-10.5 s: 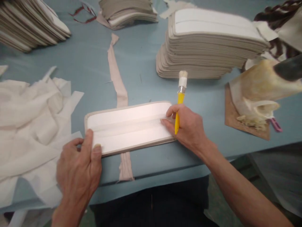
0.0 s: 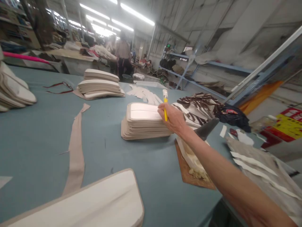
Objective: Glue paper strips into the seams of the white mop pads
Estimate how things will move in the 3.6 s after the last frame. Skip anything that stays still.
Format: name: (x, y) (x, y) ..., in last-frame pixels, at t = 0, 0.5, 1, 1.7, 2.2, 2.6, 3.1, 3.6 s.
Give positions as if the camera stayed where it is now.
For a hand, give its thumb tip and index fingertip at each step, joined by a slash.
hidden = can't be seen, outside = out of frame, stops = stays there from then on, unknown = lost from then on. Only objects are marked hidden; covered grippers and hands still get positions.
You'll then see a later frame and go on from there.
yellow-handled glue brush: (166, 105) (163, 107) (173, 117) (77, 218) (87, 210) (85, 211) outside outside
white mop pad with beige edging: (149, 112) (148, 114) (152, 128) outside outside stops
right hand: (159, 111)/(158, 111) (152, 125)/(157, 114) (150, 154)/(161, 129) outside outside outside outside outside

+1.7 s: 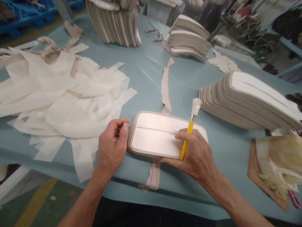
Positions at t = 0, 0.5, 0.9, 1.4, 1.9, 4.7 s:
yellow-handled glue brush: (190, 129) (181, 131) (183, 130) (203, 131) (170, 130) (241, 145)
left hand: (125, 125)/(126, 123) (130, 134)/(129, 129) (140, 149)/(144, 147) (143, 151)/(144, 147) (142, 150)/(143, 148) (139, 154)/(141, 146)
right hand: (161, 155)/(175, 139) (154, 159)/(169, 141) (158, 159)/(171, 139) (220, 125)/(193, 127) (167, 120)/(161, 130) (222, 135)/(218, 144)

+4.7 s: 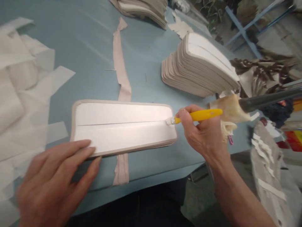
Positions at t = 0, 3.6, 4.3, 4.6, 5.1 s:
yellow-handled glue brush: (194, 116) (155, 146) (171, 158) (140, 122) (118, 115)
translucent white paper strip: hidden hidden (127, 148) (112, 139) (100, 128)
right hand: (179, 111)/(178, 120) (135, 142)/(123, 145) (141, 150)/(147, 156) (123, 126)/(126, 129) (110, 123)/(106, 126)

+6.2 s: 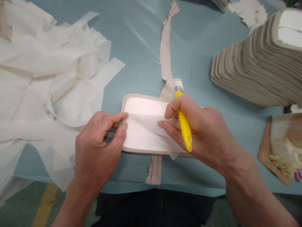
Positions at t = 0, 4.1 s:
white mop pad with beige edging: (291, 28) outside
translucent white paper strip: (158, 127) (170, 127)
left hand: (121, 123)/(126, 116) (124, 123)/(119, 115)
right hand: (164, 123)/(168, 122) outside

